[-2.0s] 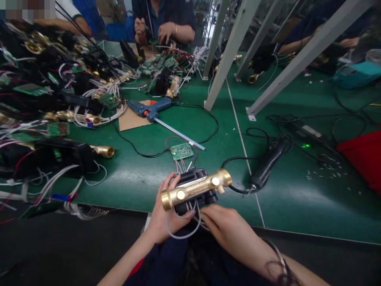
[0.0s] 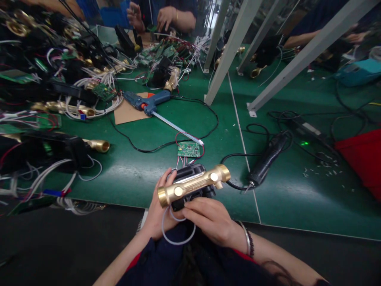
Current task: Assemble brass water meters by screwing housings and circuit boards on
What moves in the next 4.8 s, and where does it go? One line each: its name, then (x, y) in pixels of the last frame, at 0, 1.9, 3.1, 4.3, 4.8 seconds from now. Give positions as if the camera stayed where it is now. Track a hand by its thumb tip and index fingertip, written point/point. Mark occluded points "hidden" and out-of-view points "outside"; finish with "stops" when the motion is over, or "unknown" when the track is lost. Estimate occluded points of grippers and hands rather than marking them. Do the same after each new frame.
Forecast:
brass water meter with black housing and circuit board: (193, 188) hidden (192, 181) (190, 180) (188, 179)
right hand: (195, 219)/(183, 214) (300, 169)/(299, 154) (202, 195)/(192, 196) (229, 209)/(215, 205) (306, 170)/(306, 171)

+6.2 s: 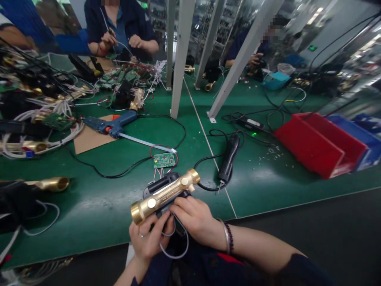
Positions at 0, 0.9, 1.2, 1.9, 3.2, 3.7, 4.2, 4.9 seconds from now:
black electric screwdriver: (229, 158) (229, 158) (229, 158) (232, 157) (208, 199) (220, 158) (209, 161) (209, 161)
left hand: (169, 214)/(168, 212) (169, 215)/(169, 213) (168, 215)/(169, 213) (168, 213)/(167, 211) (169, 217)/(169, 214) (162, 224)/(167, 216) unknown
right hand: (176, 215)/(171, 211) (176, 213)/(173, 210) (177, 216)/(170, 208) (229, 151)/(235, 143) (176, 202)/(183, 190) (205, 163)/(199, 148) (230, 156)/(227, 152) (198, 204)/(197, 205)

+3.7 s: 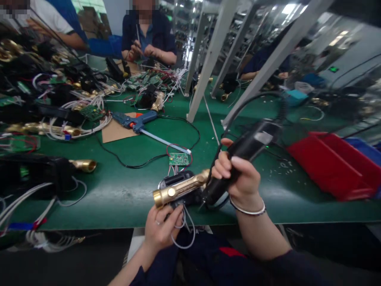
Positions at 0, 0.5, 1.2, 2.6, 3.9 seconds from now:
black electric screwdriver: (241, 157) (221, 165) (221, 165) (221, 165) (233, 224)
right hand: (227, 160)/(220, 148) (241, 162)/(239, 159) (210, 200)/(209, 201) (189, 210)/(178, 203) (220, 233)/(242, 211)

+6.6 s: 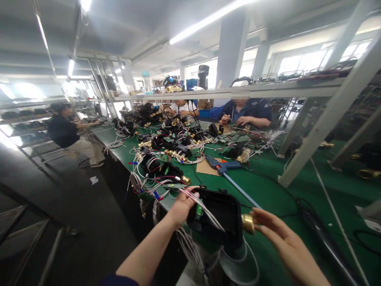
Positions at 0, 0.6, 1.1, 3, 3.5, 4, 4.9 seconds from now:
brass water meter with black housing and circuit board: (217, 216) (201, 208) (197, 197) hidden (178, 175) stops
brass water meter with black housing and circuit board: (238, 153) (238, 153) (238, 153) (237, 147) (272, 116) (277, 215) (266, 243)
left hand: (201, 194)/(203, 190) (200, 192)/(202, 189) (173, 185)/(167, 175) unknown
right hand: (254, 220)/(247, 211) (204, 196)/(205, 192) (210, 188)/(207, 187) (240, 136)/(242, 137) (289, 104)/(287, 108) (305, 211)/(296, 212) (285, 268)/(265, 256)

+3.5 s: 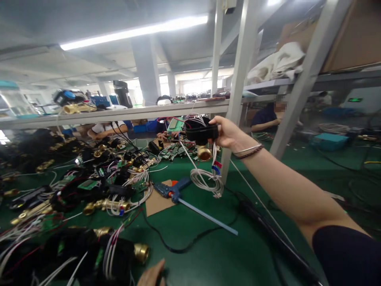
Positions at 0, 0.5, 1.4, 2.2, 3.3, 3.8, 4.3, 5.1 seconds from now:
brass water meter with black housing and circuit board: (201, 135) (266, 278) outside outside outside outside outside outside
right hand: (209, 124)/(209, 128) (281, 255)/(271, 256) outside (303, 271)/(293, 252) outside unknown

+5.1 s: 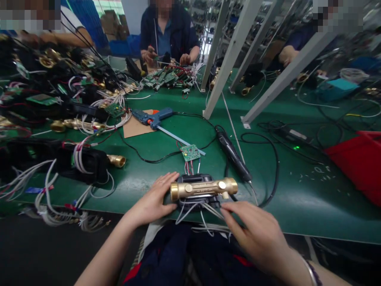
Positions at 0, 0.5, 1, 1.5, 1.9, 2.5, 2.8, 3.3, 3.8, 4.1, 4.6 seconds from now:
left hand: (173, 201)/(180, 173) (193, 209)/(187, 180) (189, 206)/(188, 180) (190, 206)/(188, 181) (191, 208)/(186, 179) (191, 210)/(180, 176) (192, 210)/(180, 177) (190, 210)/(182, 179) (193, 210)/(186, 181) (190, 209)/(185, 181) (190, 210)/(185, 180)
right hand: (222, 209)/(218, 206) (196, 209)/(195, 223) (189, 207)/(191, 223) (191, 206)/(192, 222) (194, 222)/(195, 233) (198, 210)/(192, 205) (207, 216)/(197, 216) (200, 216)/(191, 214) (204, 211)/(197, 212) (201, 215)/(196, 217) (201, 221)/(198, 224)

